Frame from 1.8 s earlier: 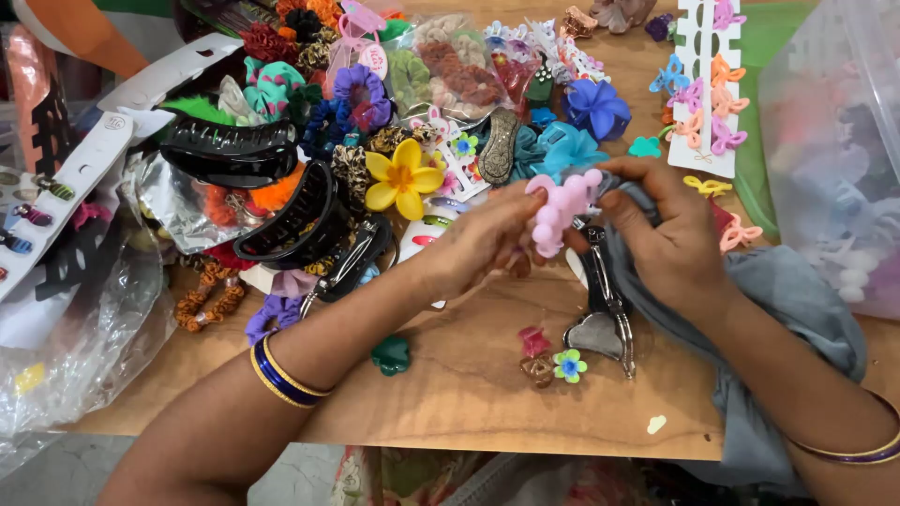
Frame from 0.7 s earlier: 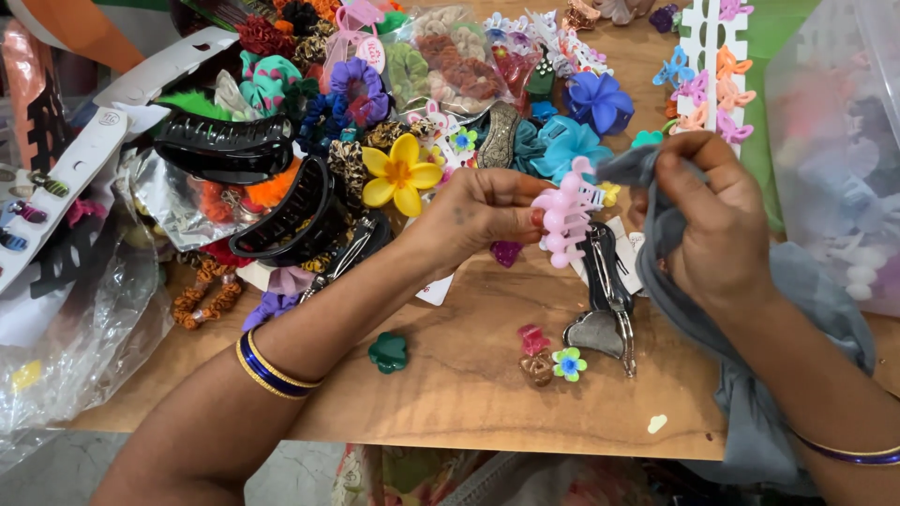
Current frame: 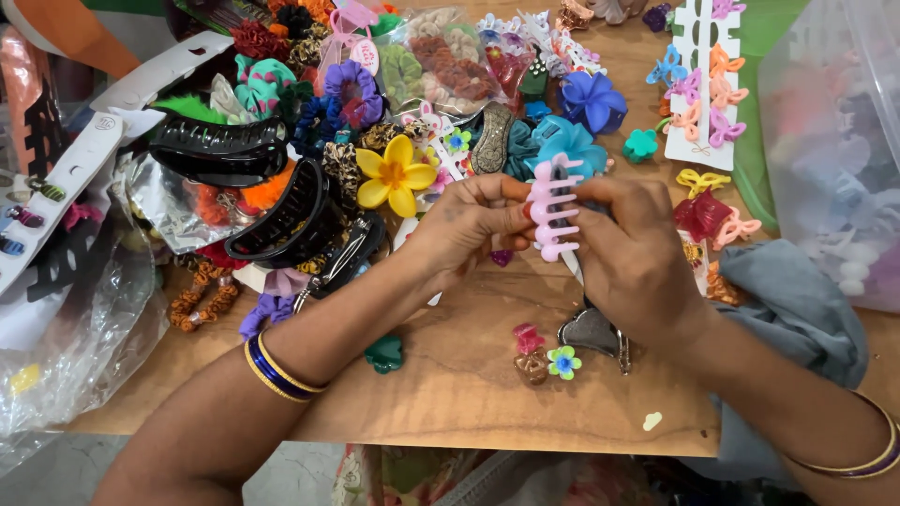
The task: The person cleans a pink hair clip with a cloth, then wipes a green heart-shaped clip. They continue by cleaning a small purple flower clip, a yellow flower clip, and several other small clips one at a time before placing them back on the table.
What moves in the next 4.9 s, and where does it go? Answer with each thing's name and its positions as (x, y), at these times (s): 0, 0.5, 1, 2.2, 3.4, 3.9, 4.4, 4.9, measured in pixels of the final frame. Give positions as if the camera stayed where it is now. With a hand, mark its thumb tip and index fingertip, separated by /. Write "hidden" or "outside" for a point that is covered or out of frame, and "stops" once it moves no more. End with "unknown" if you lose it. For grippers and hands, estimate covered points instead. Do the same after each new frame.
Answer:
pink claw hair clip: (553, 208) (550, 191) (575, 238) (550, 179) (537, 159) (564, 228) (562, 231) (561, 203)
grey cloth: (776, 306) (771, 302) (761, 298) (766, 305) (726, 340) (733, 343) (728, 342) (717, 340)
left hand: (530, 209)/(535, 200) (528, 199)/(533, 188) (554, 234)/(560, 219) (522, 192)/(530, 177) (510, 177)/(516, 156) (546, 245)/(559, 214) (547, 251)/(555, 205) (551, 243)/(540, 207)
right hand: (584, 233)/(570, 209) (587, 221)/(600, 204) (585, 220)/(578, 176) (569, 230)/(580, 208) (637, 165)/(630, 161) (612, 207)/(599, 186) (588, 239)/(562, 218) (622, 185)/(641, 153)

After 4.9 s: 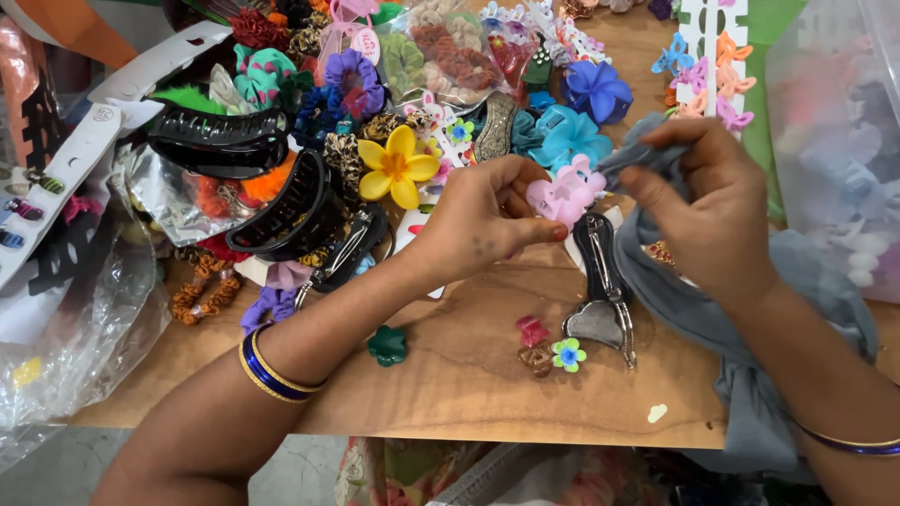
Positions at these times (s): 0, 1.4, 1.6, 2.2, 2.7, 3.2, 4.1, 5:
pink claw hair clip: (567, 193) (559, 181) (566, 186) (579, 189) (569, 195) (569, 196) (566, 203) (690, 107)
left hand: (556, 234)/(545, 197) (533, 186)/(560, 160) (542, 199)/(564, 157) (555, 225)/(564, 156) (555, 227)/(558, 163) (550, 229)/(552, 165) (563, 235)/(578, 168) (491, 141)/(502, 105)
right hand: (629, 174)/(650, 141) (633, 194)/(629, 152) (567, 250)/(594, 161) (584, 215)/(592, 159) (578, 223)/(584, 166) (576, 226)/(587, 165) (561, 249)/(587, 179) (667, 149)/(739, 93)

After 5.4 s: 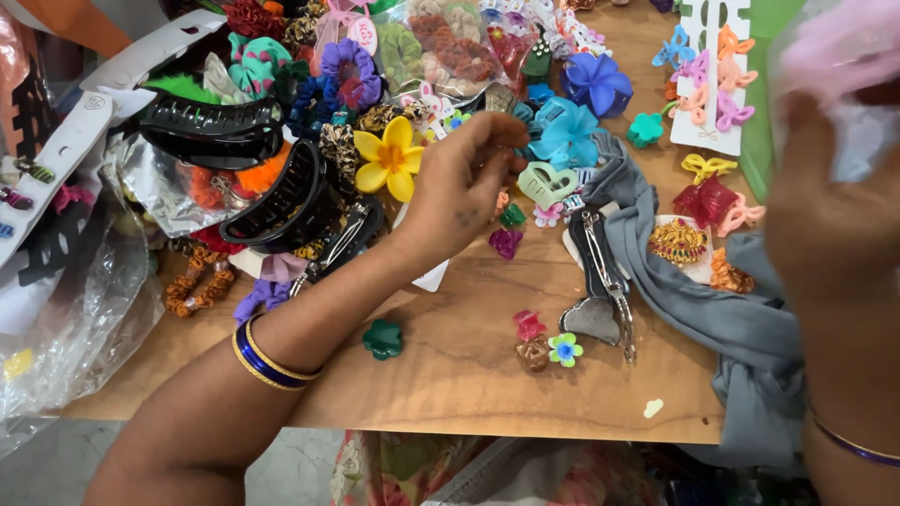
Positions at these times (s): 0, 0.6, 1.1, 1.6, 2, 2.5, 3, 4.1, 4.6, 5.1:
pale green heart-shaped clip: (546, 184) (552, 178) (538, 182) (557, 212) (575, 238) (551, 190) (554, 187) (557, 194) (546, 208) (565, 190)
grey cloth: (731, 323) (731, 323) (737, 335) (779, 305) (774, 298) (780, 304) (783, 298) (732, 337) (722, 334) (782, 299)
left hand: (506, 155)/(522, 135) (513, 218)/(551, 163) (544, 193)/(542, 166) (558, 225)/(575, 207) (570, 236)/(591, 215) (542, 217)/(558, 178) (531, 200)/(547, 171) (548, 220)/(557, 182) (530, 223)/(549, 190) (540, 207)/(563, 159)
right hand: (737, 133)/(798, 80) (740, 147)/(774, 90) (635, 173)/(627, 151) (577, 235)/(574, 211) (605, 204)/(609, 179) (554, 268)/(544, 221) (589, 236)/(573, 225) (603, 196)/(619, 180) (618, 177)/(633, 161) (577, 227)/(599, 204)

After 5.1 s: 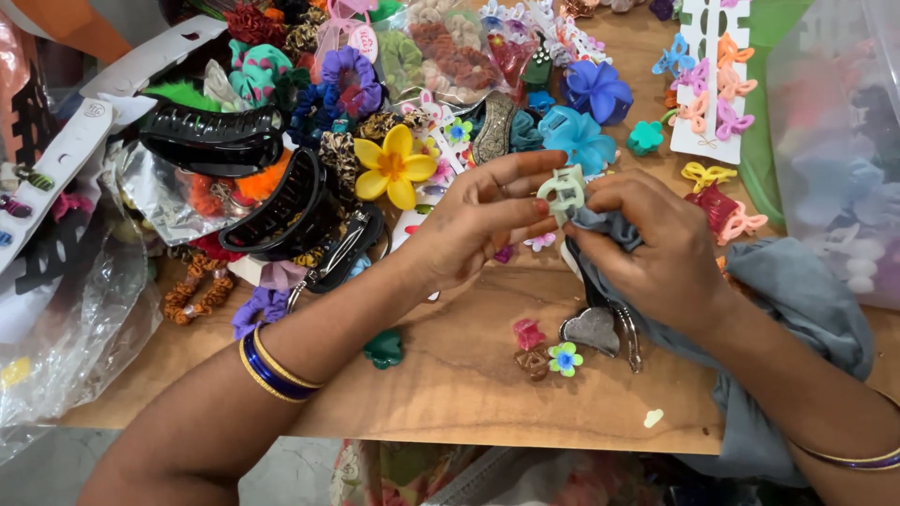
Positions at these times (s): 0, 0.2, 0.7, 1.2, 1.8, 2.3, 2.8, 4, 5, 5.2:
pale green heart-shaped clip: (562, 193) (557, 199) (551, 210) (545, 222) (534, 216) (544, 216) (538, 221) (536, 217) (550, 222) (552, 220)
left hand: (538, 209)/(560, 162) (541, 200)/(566, 167) (537, 195)/(565, 183) (543, 184)/(563, 207) (526, 177)/(544, 198) (537, 192)/(553, 204) (534, 189)/(549, 208) (534, 180)/(548, 201) (549, 185)/(569, 204) (544, 182)/(564, 199)
right hand: (574, 228)/(596, 206) (574, 250)/(579, 228) (581, 243)/(566, 218) (585, 226)/(592, 207) (560, 254)/(560, 217) (561, 269)/(539, 248) (568, 240)/(559, 219) (553, 249)/(550, 229) (568, 231)/(572, 213) (555, 296)/(541, 278)

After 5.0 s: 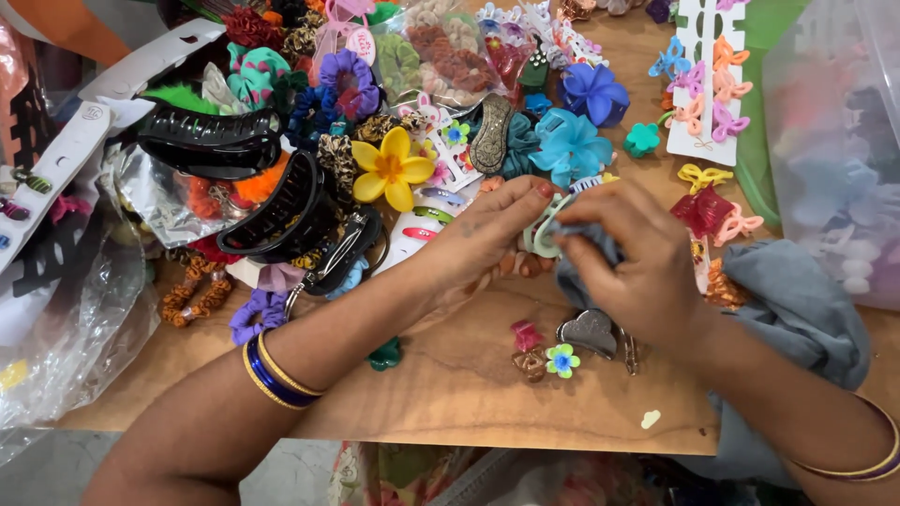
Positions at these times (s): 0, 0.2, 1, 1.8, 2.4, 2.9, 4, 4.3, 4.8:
pale green heart-shaped clip: (547, 225) (549, 223) (539, 207) (558, 224) (560, 243) (556, 256) (551, 201) (553, 212) (555, 204)
grey cloth: (776, 302) (778, 306) (772, 304) (715, 335) (769, 300) stops
left hand: (545, 188)/(566, 207) (540, 185)/(561, 202) (524, 174)/(543, 192) (533, 198)/(567, 205) (558, 214)/(583, 216) (559, 229)/(567, 240) (538, 193)/(562, 191) stops
right hand: (564, 234)/(569, 216) (552, 299)/(538, 280) (548, 263)/(557, 219) (601, 195)/(599, 178) (586, 212)/(580, 192) (567, 243)/(564, 208) (566, 240)/(556, 215) (587, 219)/(579, 196) (558, 267)/(553, 250)

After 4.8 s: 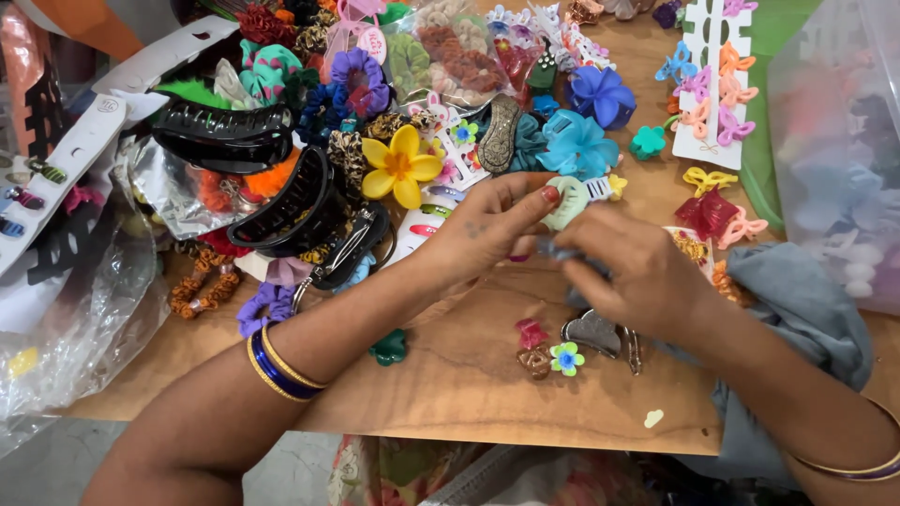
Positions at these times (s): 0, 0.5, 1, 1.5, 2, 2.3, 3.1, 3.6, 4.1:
pale green heart-shaped clip: (565, 202) (576, 193) (586, 192) (571, 189) (559, 173) (552, 177) (564, 189) (564, 198) (566, 197)
grey cloth: (780, 304) (789, 304) (729, 336) (724, 335) (723, 337) (732, 337) (722, 338) stops
left hand: (556, 192)/(575, 189) (548, 186)/(572, 183) (571, 214)/(571, 189) (559, 217)/(550, 180) (538, 182)/(537, 177) (523, 168)/(530, 187) (530, 179)/(543, 200) (537, 186)/(547, 203) (538, 186)/(550, 199)
right hand: (568, 265)/(563, 248) (578, 265)/(570, 242) (596, 204)/(594, 175) (590, 209)/(592, 174) (634, 171)/(617, 172) (692, 133)/(679, 164) (627, 178)/(635, 162) (608, 202)/(618, 181) (604, 203)/(616, 186)

